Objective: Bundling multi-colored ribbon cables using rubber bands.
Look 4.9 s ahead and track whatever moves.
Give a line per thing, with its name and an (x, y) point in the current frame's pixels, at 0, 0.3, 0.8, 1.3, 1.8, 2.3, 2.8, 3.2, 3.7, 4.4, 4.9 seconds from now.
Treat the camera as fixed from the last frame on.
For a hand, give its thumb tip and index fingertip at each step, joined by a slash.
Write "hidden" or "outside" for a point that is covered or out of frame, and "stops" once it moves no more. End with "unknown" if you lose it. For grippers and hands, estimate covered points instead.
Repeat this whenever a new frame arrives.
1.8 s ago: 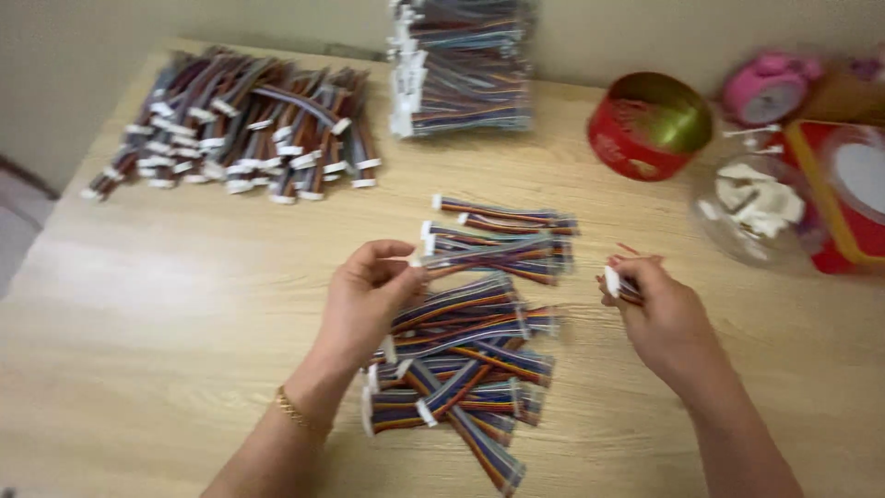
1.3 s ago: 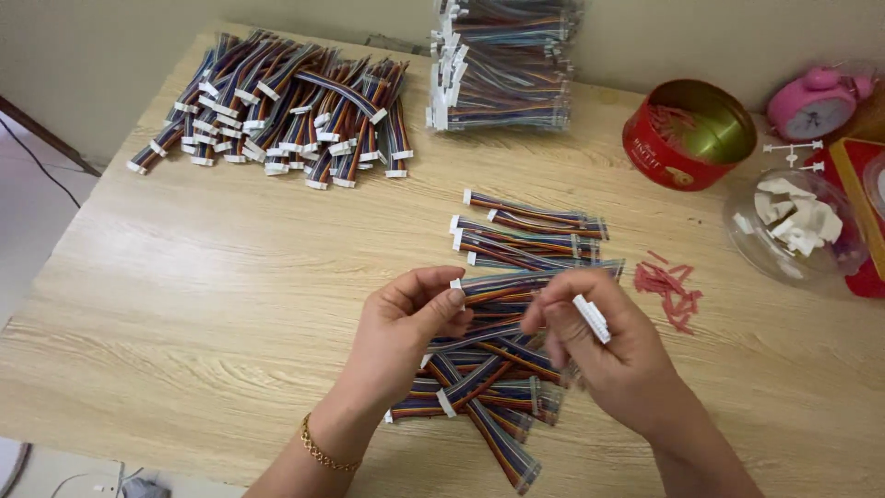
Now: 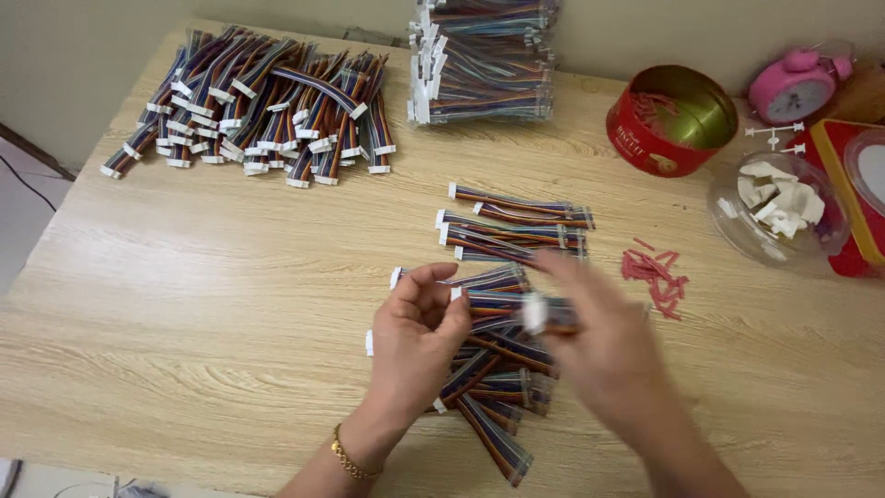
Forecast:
multi-colored ribbon cable with white connector: (559, 315) (666, 335) (699, 381) (521, 344) (523, 355) (520, 360) (510, 371) (521, 360) (523, 354) (542, 327) (580, 335)
multi-colored ribbon cable with white connector: (519, 300) (555, 298) (559, 289) (590, 315) (589, 312) (610, 324) (599, 328) (596, 315) (585, 315) (572, 282) (576, 299)
small red band: (465, 295) hidden hidden hidden hidden hidden hidden hidden hidden (475, 302) (484, 316)
left hand: (465, 300)/(456, 271) (458, 295)/(455, 268) (458, 281)/(454, 255) (478, 310)/(470, 277) (476, 314)/(469, 282) (480, 319)/(473, 280) (487, 319)/(466, 293) (484, 320)/(461, 282) (481, 311)/(466, 282) (464, 298)/(471, 284) (472, 315)/(478, 296)
right hand: (530, 328)/(535, 259) (632, 322)/(627, 328) (637, 334)/(688, 279) (524, 351)/(494, 294) (519, 353)/(490, 299) (511, 347)/(500, 301) (518, 351)/(492, 312) (523, 355)/(491, 305) (504, 352)/(489, 302) (517, 337)/(525, 312) (507, 329)/(528, 325)

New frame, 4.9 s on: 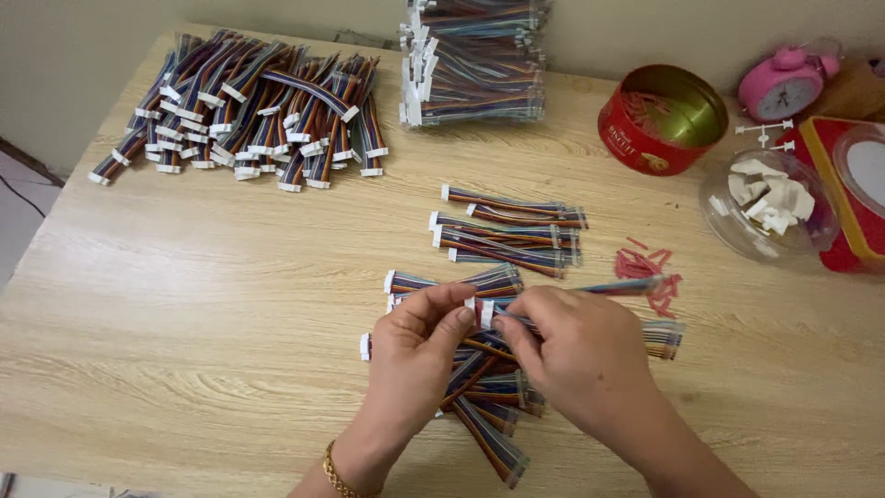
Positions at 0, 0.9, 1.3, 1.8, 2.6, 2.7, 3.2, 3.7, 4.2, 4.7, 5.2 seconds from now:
multi-colored ribbon cable with white connector: (574, 329) (534, 324) (521, 335) (532, 333) (546, 341) (546, 340) (574, 336) (582, 342) (573, 331) (608, 317) (560, 338)
multi-colored ribbon cable with white connector: (570, 293) (571, 300) (566, 298) (567, 299) (581, 314) (581, 313) (567, 303) (567, 306) (551, 291) (513, 300) (507, 322)
left hand: (467, 312)/(472, 293) (465, 308)/(471, 292) (476, 315)/(472, 292) (473, 315)/(472, 287) (477, 311)/(479, 285) (477, 310)/(479, 283) (473, 311)/(481, 289) (482, 337)/(496, 315) (468, 321)/(483, 298) (433, 308)/(448, 289) (518, 336)/(510, 309)
right hand: (501, 325)/(522, 320) (498, 347)/(509, 305) (498, 359)/(482, 298) (501, 351)/(489, 301) (505, 345)/(493, 297) (505, 343)/(491, 298) (505, 340)/(522, 331) (503, 343)/(530, 347) (494, 328)/(519, 333) (586, 317)/(579, 312) (533, 345)/(529, 341)

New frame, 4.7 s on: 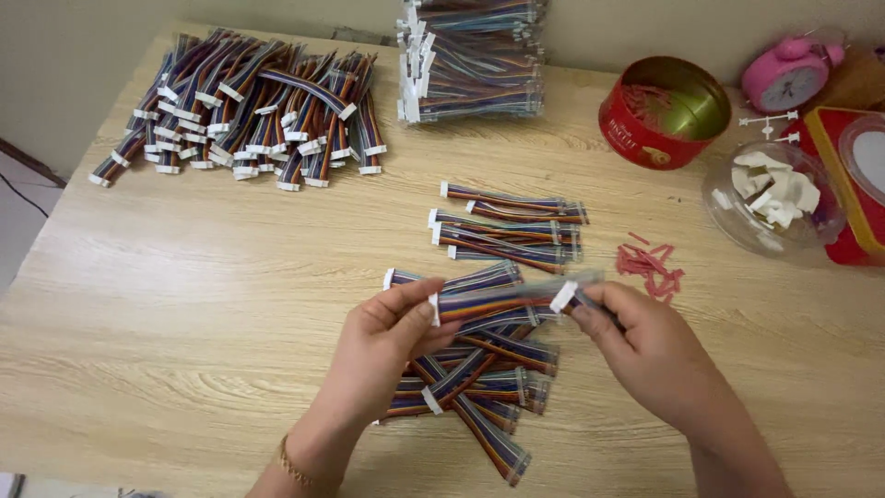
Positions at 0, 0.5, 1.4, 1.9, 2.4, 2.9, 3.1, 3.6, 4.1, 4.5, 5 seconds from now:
multi-colored ribbon cable with white connector: (602, 313) (553, 335) (717, 301) (700, 299) (692, 295) (685, 335) (652, 344) (562, 357) (543, 363) (555, 362) (542, 370)
multi-colored ribbon cable with white connector: (509, 297) (503, 320) (492, 361) (492, 361) (492, 361) (492, 361) (492, 361) (492, 361) hidden hidden hidden
multi-colored ribbon cable with white connector: (499, 248) (499, 248) (499, 243) (477, 244) (468, 284) (494, 283) (513, 291) (588, 321) (594, 338) (606, 328) (605, 328)
small red band: hidden hidden hidden hidden hidden (636, 282) (596, 294) (522, 316) (503, 325) hidden hidden
left hand: (426, 307)/(442, 288) (511, 333)/(503, 307) (449, 242)/(440, 220) (420, 254)/(413, 235) (400, 297)/(396, 280) (420, 289)/(418, 274) (442, 299)/(441, 285) (496, 321)/(497, 305) (501, 331)/(499, 305) (503, 337)/(507, 319) (501, 335)/(486, 292)
right hand: (580, 313)/(573, 309) (527, 342)/(523, 338) (679, 299)/(694, 303) (664, 299)/(681, 301) (679, 297)/(687, 292) (651, 302)/(638, 276) (609, 320)/(600, 281) (541, 367)/(529, 303) (525, 371)/(511, 311) (535, 381)/(522, 317) (531, 373)/(513, 316)

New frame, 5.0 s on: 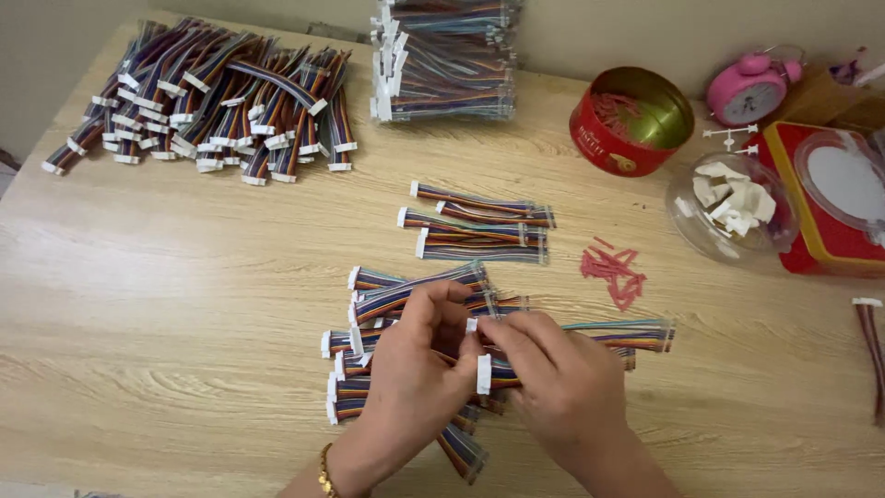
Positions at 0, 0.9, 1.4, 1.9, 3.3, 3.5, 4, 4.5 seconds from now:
multi-colored ribbon cable with white connector: (514, 372) (489, 362) (479, 370) (497, 365) (498, 372) (500, 370) (491, 379) (493, 373)
multi-colored ribbon cable with white connector: (578, 332) (543, 315) (540, 323) (545, 321) stops
left hand: (475, 336)/(462, 293) (452, 322)/(428, 279) (450, 327)/(433, 299) (454, 332)/(430, 286) (456, 334)/(434, 292) (458, 334)/(436, 294) (457, 330)/(435, 296) (455, 333)/(441, 299)
right hand: (504, 375)/(487, 317) (478, 344)/(462, 308) (477, 348)/(453, 312) (473, 367)/(463, 316) (476, 368)/(468, 323) (476, 364)/(468, 322) (487, 352)/(470, 324) (490, 352)/(472, 322)

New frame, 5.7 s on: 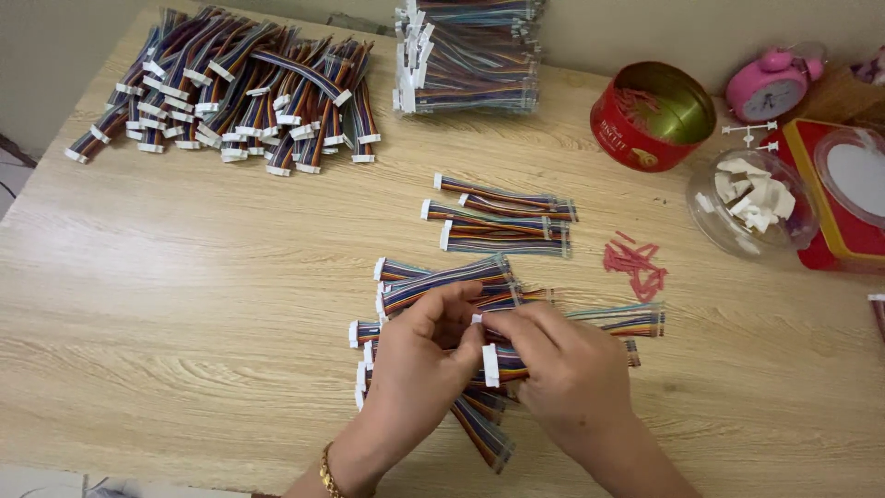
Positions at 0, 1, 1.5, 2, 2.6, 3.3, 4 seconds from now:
multi-colored ribbon cable with white connector: (520, 364) (521, 362) (516, 360) (530, 353) (587, 340) (584, 343) (583, 316)
multi-colored ribbon cable with white connector: (575, 318) (572, 312) (570, 316) (576, 317) (562, 311) (543, 310) (498, 306)
left hand: (480, 329)/(479, 293) (482, 330)/(468, 287) (478, 320)/(469, 291) (486, 330)/(488, 305) (469, 322)/(477, 300) (478, 334)/(484, 315) (437, 312)/(444, 292)
right hand: (510, 362)/(493, 316) (511, 360)/(491, 313) (515, 356)/(489, 308) (519, 359)/(502, 304) (507, 358)/(525, 331) (500, 344)/(529, 347) (561, 324)/(560, 320)

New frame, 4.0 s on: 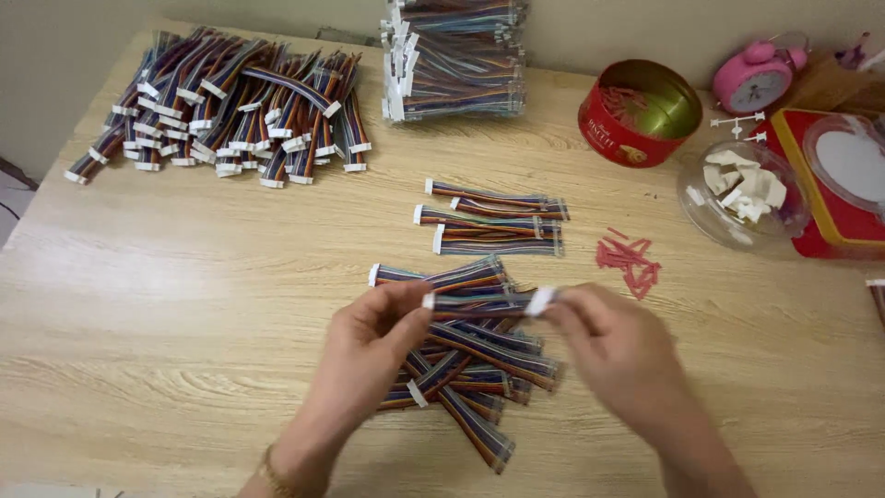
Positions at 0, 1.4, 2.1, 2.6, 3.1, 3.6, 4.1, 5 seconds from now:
multi-colored ribbon cable with white connector: (570, 311) (672, 287) (626, 365) (511, 343) (513, 348) (660, 391) (627, 391) (506, 370)
multi-colored ribbon cable with white connector: (487, 304) (490, 333) (490, 333) (490, 333) (490, 333) (490, 333) (490, 333) hidden
multi-colored ribbon cable with white connector: (488, 223) (464, 224) (518, 283) (548, 305) (545, 323) (531, 333) (539, 296) (588, 331)
small red band: hidden (633, 276) (584, 312) (474, 312) hidden hidden hidden hidden
left hand: (426, 312)/(433, 293) (394, 254)/(385, 232) (436, 303)/(441, 289) (446, 318)/(453, 302) (459, 326)/(454, 308) (452, 310)/(455, 296) (444, 307)/(445, 293) (467, 337)/(472, 317)
right hand: (548, 320)/(548, 316) (648, 285)/(659, 293) (587, 336)/(575, 304) (490, 363)/(477, 301) (514, 355)/(493, 294) (611, 351)/(612, 352) (569, 351)/(611, 306) (493, 396)/(482, 321)

